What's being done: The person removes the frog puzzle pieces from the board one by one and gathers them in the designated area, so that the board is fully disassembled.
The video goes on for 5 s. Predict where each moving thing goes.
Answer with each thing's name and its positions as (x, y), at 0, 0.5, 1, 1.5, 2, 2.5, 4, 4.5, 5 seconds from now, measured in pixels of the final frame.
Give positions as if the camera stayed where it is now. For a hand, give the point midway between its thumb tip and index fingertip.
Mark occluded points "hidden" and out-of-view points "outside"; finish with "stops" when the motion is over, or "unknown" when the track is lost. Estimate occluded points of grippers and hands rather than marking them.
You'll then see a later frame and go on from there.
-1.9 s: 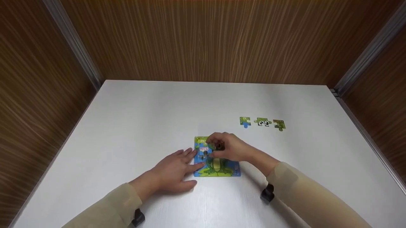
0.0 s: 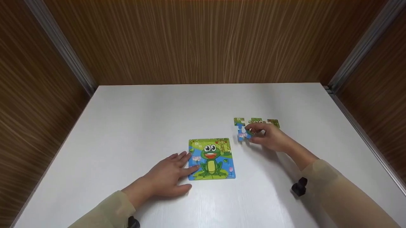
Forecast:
right hand: (251, 133) (250, 137) (249, 138) (249, 139) (249, 139) (248, 139) (241, 133) (220, 146) (217, 154)

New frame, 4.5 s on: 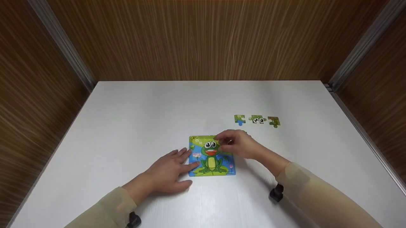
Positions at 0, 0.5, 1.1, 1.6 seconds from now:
left hand: (199, 170) (199, 170) (207, 173) (207, 172)
right hand: (221, 143) (217, 150) stops

